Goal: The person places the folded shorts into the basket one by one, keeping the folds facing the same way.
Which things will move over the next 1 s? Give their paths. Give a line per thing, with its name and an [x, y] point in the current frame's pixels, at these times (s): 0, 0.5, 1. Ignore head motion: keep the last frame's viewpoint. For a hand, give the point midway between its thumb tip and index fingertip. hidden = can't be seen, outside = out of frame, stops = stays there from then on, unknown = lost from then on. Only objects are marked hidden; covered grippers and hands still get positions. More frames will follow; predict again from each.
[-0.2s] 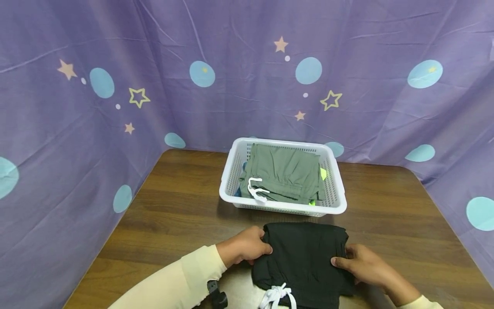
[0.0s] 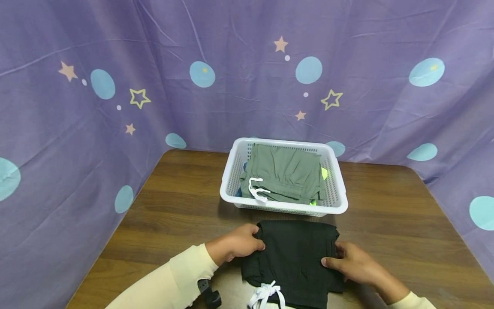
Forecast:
folded black shorts with white drawstring: [292, 262] [281, 258] hidden
left hand: [257, 242] [247, 236] unknown
right hand: [320, 258] [306, 251] unknown

